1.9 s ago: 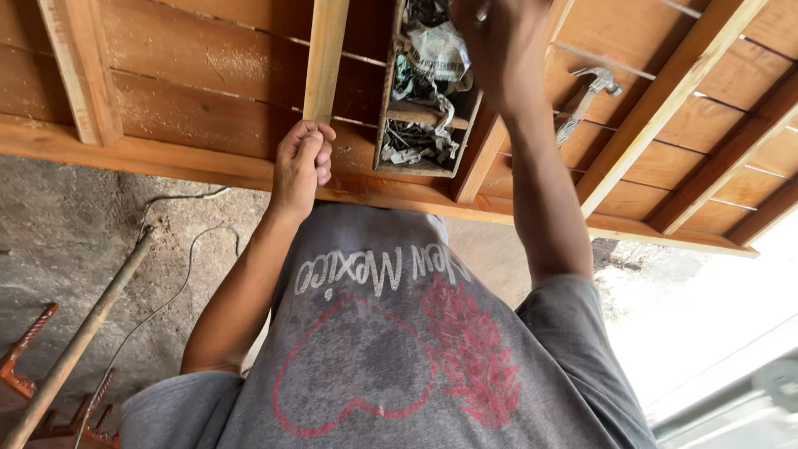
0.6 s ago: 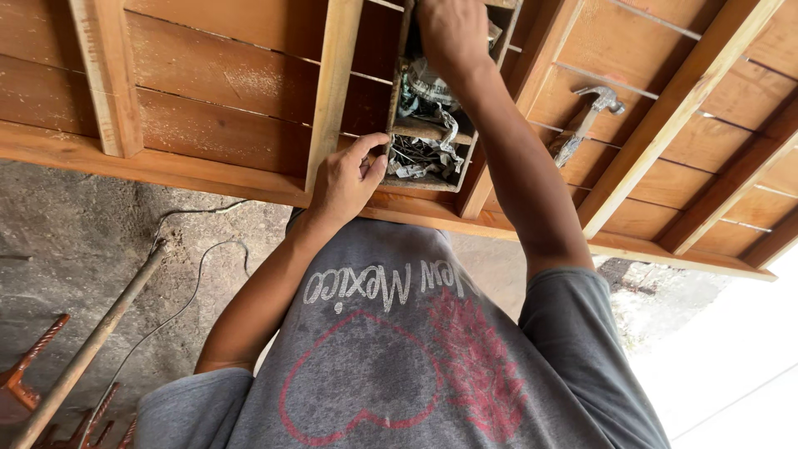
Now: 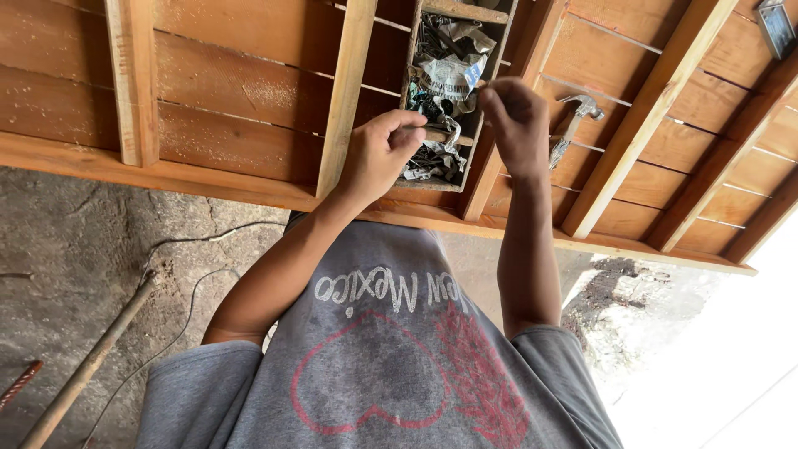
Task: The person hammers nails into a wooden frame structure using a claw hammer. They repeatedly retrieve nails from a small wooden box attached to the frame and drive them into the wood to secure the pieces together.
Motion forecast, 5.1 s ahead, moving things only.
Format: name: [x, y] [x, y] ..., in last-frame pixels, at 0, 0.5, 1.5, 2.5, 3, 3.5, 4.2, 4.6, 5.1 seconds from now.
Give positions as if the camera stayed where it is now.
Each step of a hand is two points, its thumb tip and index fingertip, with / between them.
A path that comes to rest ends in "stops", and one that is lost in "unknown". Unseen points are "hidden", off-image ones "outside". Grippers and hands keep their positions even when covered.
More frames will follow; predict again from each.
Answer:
crumpled newspaper scrap with blue print: [450, 77] [450, 77] [471, 68] [453, 66] [459, 56] [456, 60] [450, 68] [441, 71] [449, 77]
left hand: [420, 132]/[420, 124] [369, 143]/[369, 138] [425, 90]/[435, 63] [422, 103]/[432, 82] [429, 99]/[435, 59] [425, 82]/[441, 68] [417, 90]/[440, 68] [409, 106]/[431, 74] [403, 127]/[409, 94]
right hand: [478, 93]/[476, 94] [471, 38]/[474, 45] [481, 114]/[473, 112] [480, 48]/[491, 56] [451, 120]/[463, 118] [453, 45]/[460, 48] [461, 38]/[459, 32] [454, 44]/[454, 46] [445, 44]/[465, 65]

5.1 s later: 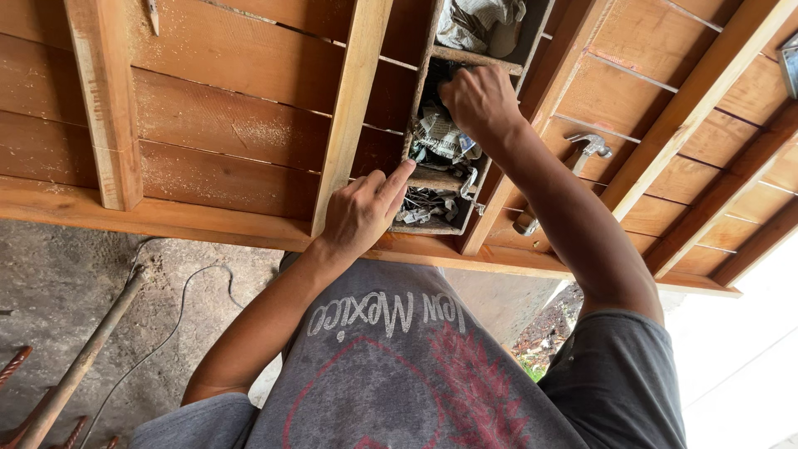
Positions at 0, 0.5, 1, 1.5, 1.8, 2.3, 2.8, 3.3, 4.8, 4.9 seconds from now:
claw hammer with wooden handle: [574, 167] [574, 167] [574, 167] [574, 167] [574, 167] [574, 167] [565, 174] [597, 191] outside outside
small bunch of nails: hidden [508, 95] [491, 102] [483, 104] [487, 117] [454, 183] [420, 263] [334, 351] outside outside
left hand: [403, 187]/[411, 159] [433, 142]/[435, 133] [488, 104]/[483, 95] [465, 97]/[464, 92] [464, 117]/[465, 123] [446, 190]/[443, 183] [411, 270]/[404, 265] [326, 353]/[335, 351] outside outside
right hand: [451, 84]/[470, 105] [496, 110]/[494, 114] [487, 118]/[481, 119] [490, 118]/[473, 114] [497, 123]/[476, 119] [557, 189]/[561, 167] [531, 185]/[561, 186] [584, 207]/[581, 196] outside outside

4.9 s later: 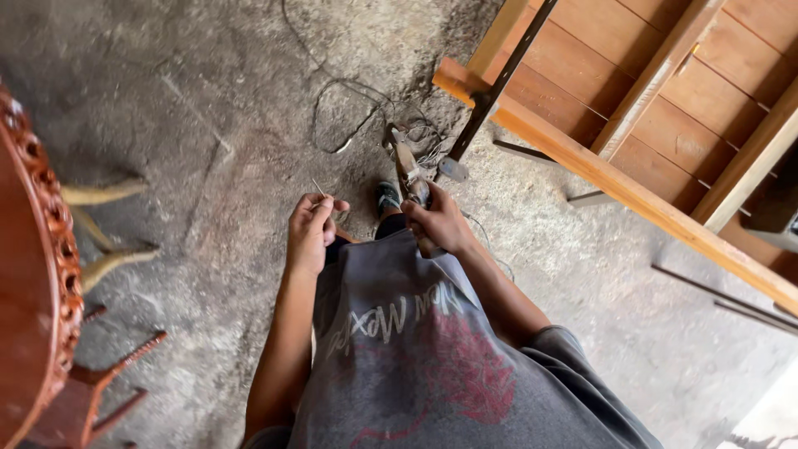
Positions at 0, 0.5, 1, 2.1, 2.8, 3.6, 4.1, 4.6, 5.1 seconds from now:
claw hammer with wooden handle: [410, 181] [360, 120] [361, 143] [363, 88] [372, 24] [384, 1] [381, 4] [369, 7] [384, 10]
small bunch of nails: [320, 195] [279, 89] hidden hidden hidden hidden hidden hidden hidden
left hand: [328, 203]/[329, 204] [281, 96]/[280, 92] [291, 52]/[293, 51] outside outside outside/[485, 5] [483, 2]/[477, 10] [484, 14]/[464, 20] outside/[466, 5]
right hand: [404, 205]/[409, 198] [346, 125]/[355, 129] [351, 141]/[353, 145] [360, 81]/[352, 78] outside outside outside outside outside

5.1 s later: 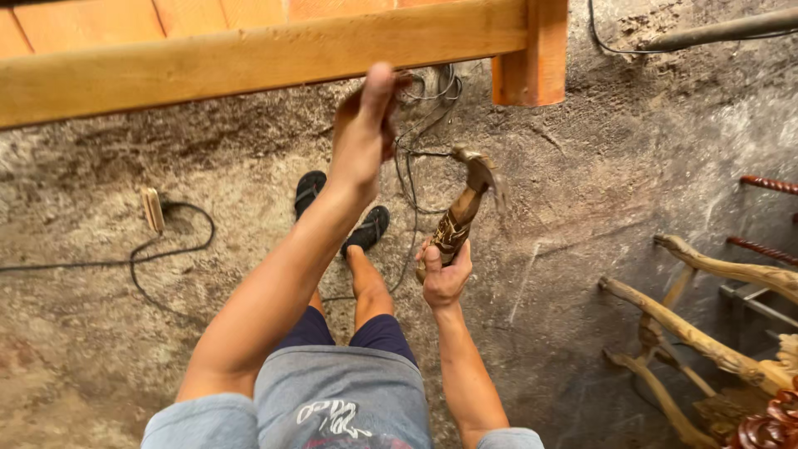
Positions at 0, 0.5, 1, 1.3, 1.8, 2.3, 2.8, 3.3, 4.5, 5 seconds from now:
claw hammer with wooden handle: [456, 216] [448, 154] [435, 176] [429, 169] [430, 120] [424, 148] [427, 170] [425, 121] [414, 188] [406, 244]
left hand: [382, 76]/[400, 114] [433, 75]/[380, 2] [425, 78]/outside [426, 78]/outside [420, 85]/[370, 7] [422, 81]/[372, 4] [423, 72]/outside [426, 74]/outside [412, 182]/[396, 105] [378, 83]/[380, 108]
right hand: [432, 250]/[439, 235] [392, 154]/[416, 130] [385, 158]/[409, 129] [378, 156]/[400, 129] [367, 113]/[373, 102] [372, 148]/[385, 119] [376, 155]/[396, 130] [366, 118]/[373, 105] [369, 203]/[375, 190] [385, 266]/[387, 265]

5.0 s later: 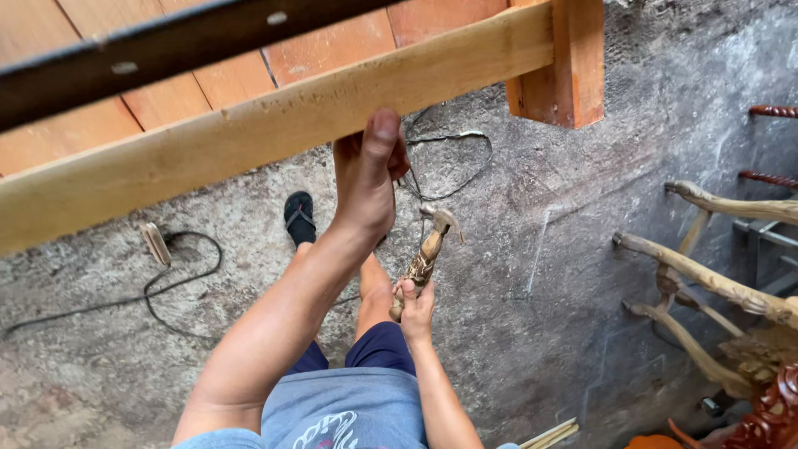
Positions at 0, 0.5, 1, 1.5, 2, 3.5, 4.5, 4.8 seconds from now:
claw hammer with wooden handle: [425, 256] [443, 262] [455, 264] [430, 260] [366, 267] outside outside outside
left hand: [387, 126]/[388, 143] [369, 134]/[386, 134] [261, 182]/[286, 132] outside/[23, 242] outside outside outside outside
right hand: [408, 284]/[408, 279] [429, 288]/[431, 283] [445, 287]/[444, 285] [428, 285]/[431, 288] [366, 291]/[377, 295] outside outside outside

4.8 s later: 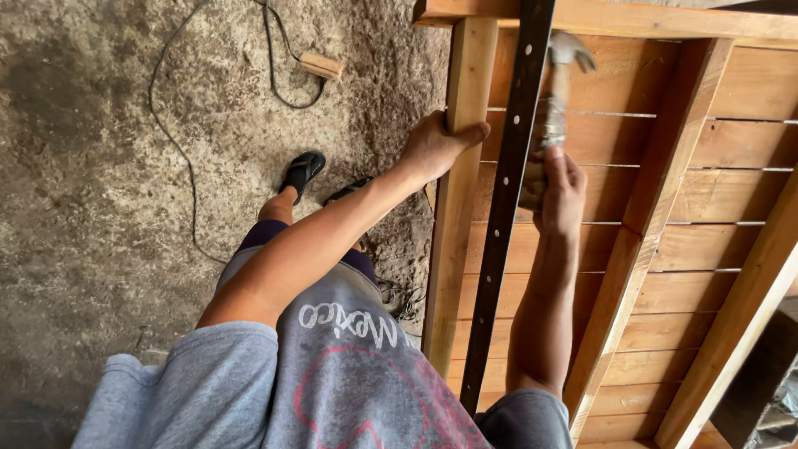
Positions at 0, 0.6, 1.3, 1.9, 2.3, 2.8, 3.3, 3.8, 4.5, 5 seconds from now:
claw hammer with wooden handle: [552, 117] [544, 120] [547, 121] [528, 366] [331, 312] [313, 257] [321, 234] [343, 257] [299, 368] [295, 358]
left hand: [487, 127]/[470, 145] [487, 129]/[469, 150] [487, 124]/[469, 147] [445, 150]/[454, 136] [347, 199]/[348, 210] [287, 157]/[292, 161] [302, 148]/[310, 150] [356, 221]/[357, 225] [408, 421]/[406, 402] [418, 435]/[405, 416]
right hand: [557, 146]/[534, 156] [552, 153]/[534, 166] [554, 155]/[533, 162] [473, 396]/[496, 375] [307, 328]/[308, 329] [301, 258]/[301, 262] [304, 248]/[310, 249] [317, 267]/[332, 267] [286, 368]/[282, 363] [282, 361]/[277, 357]

